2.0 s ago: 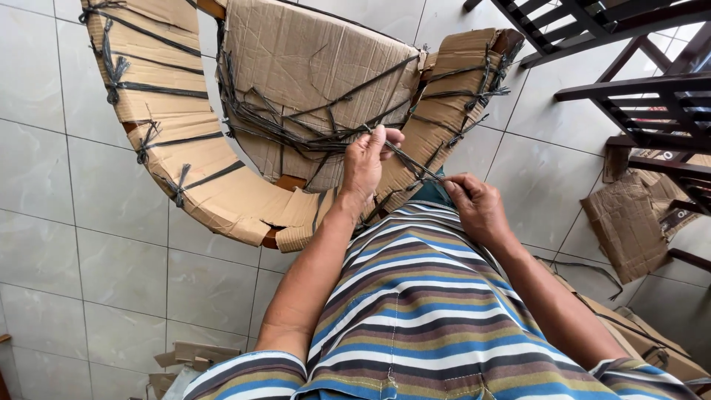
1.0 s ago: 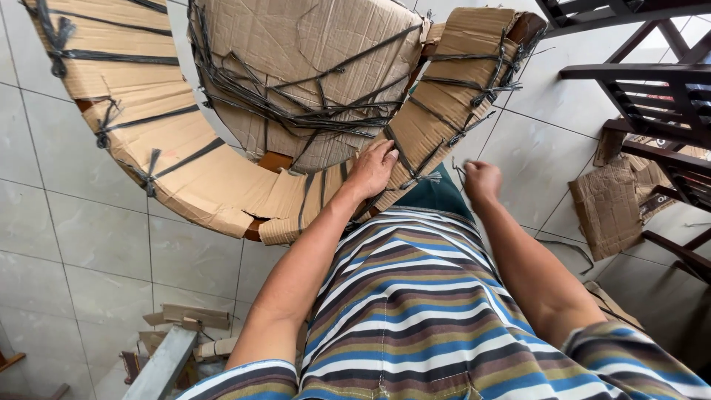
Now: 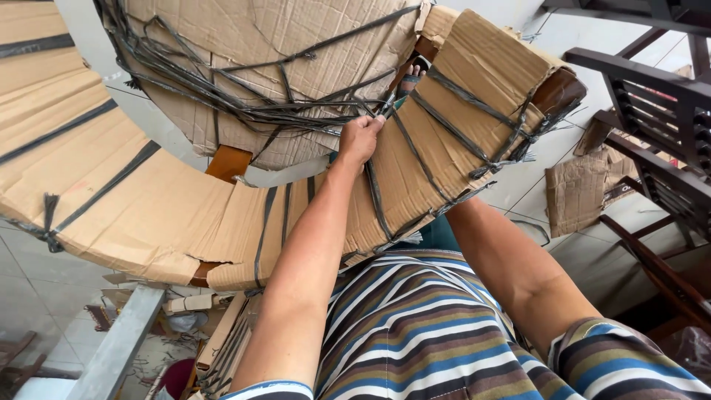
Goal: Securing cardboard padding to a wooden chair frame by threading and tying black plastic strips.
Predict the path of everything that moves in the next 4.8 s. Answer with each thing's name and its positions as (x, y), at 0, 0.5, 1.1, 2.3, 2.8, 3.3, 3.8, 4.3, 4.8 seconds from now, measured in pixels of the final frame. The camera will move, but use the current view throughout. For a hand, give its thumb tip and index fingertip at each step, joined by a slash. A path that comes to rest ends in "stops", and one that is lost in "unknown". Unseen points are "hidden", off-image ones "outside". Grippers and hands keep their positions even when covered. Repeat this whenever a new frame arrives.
black plastic strip: (377, 202) (371, 194) (403, 237) (391, 257) (424, 252) (419, 245) (410, 250) (396, 238) (412, 240)
left hand: (383, 120)/(383, 127) (378, 134)/(382, 146) (437, 257)/(433, 264) (405, 242)/(406, 242) (424, 256)/(404, 253) (413, 254)/(421, 247) (420, 250)/(418, 255) (412, 219)/(406, 227) (402, 245)/(401, 240)
right hand: (455, 189)/(454, 200) (408, 158)/(409, 172) (429, 198)/(417, 195) (414, 243)/(419, 246) (457, 268)/(445, 268) (416, 263)/(424, 262) (419, 253)/(434, 241) (402, 256)/(404, 250) (420, 245)/(415, 238)

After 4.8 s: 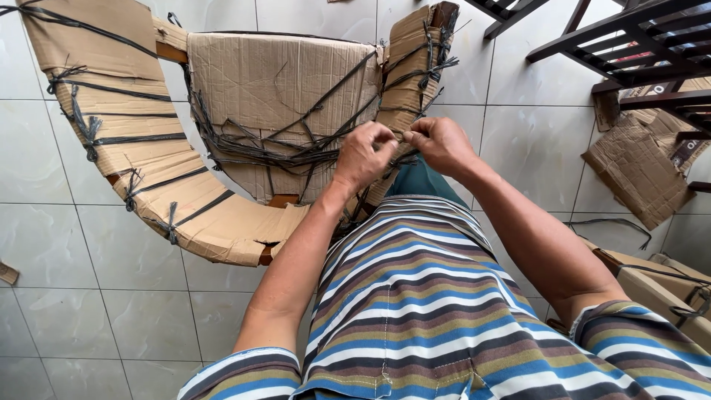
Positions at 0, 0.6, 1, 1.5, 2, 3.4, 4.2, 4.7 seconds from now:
black plastic strip: (400, 137) (405, 142) (419, 132) (397, 115) (401, 125) (395, 121) (398, 129) (400, 132)
left hand: (393, 142)/(393, 142) (377, 144)/(373, 151) (406, 114)/(405, 122) (404, 125)/(396, 134) (401, 123)/(400, 127) (389, 116)/(390, 115) (391, 130)/(389, 113) (399, 138)/(396, 131)
right hand: (405, 136)/(403, 138) (446, 144)/(443, 148) (465, 116)/(467, 119) (405, 94)/(401, 88) (403, 146)/(412, 151) (400, 128)/(401, 126) (403, 130)/(402, 131) (403, 128)/(399, 134)

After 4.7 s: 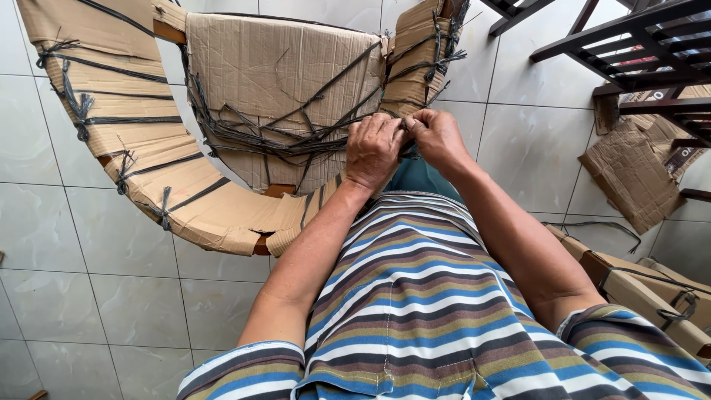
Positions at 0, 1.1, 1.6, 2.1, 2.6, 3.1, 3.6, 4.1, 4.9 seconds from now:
black plastic strip: (403, 124) (396, 141) stops
black plastic strip: hidden hidden hidden hidden hidden (348, 138) (274, 133) (278, 249) (243, 262)
left hand: (402, 131)/(400, 123) (304, 174)/(305, 183) (272, 205)/(271, 219) (250, 213)/(252, 218) (252, 211)/(252, 212) (244, 210)/(248, 213) (250, 213)/(250, 214) (272, 219)/(271, 210) (201, 256)/(235, 251)
right hand: (406, 121)/(402, 126) (494, 125)/(490, 124) (438, 110)/(433, 110) (333, 114)/(344, 117) (354, 141)/(355, 142) (353, 151)/(362, 147) (280, 148)/(287, 148) (276, 259)/(283, 261) (271, 263)/(270, 261)

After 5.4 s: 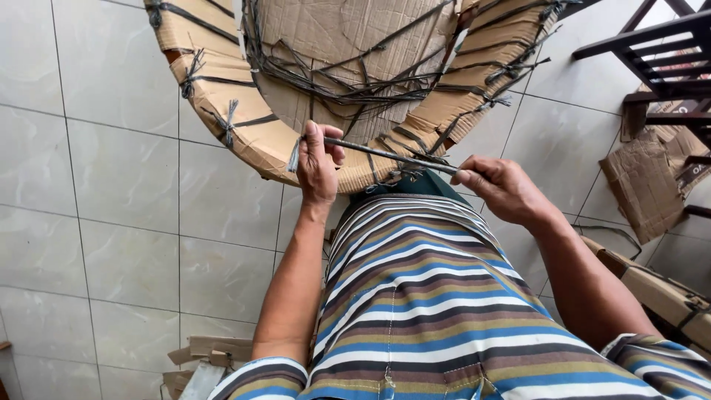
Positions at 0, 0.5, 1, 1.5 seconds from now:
black plastic strip: (391, 156) (508, 169) (458, 163) (455, 147)
left hand: (308, 125)/(341, 134) (480, 174)/(468, 187) (367, 140)/(355, 160) (445, 128)/(436, 144)
right hand: (458, 168)/(453, 180) (592, 115)/(573, 127) (564, 154)/(572, 159) (468, 164)/(451, 162)

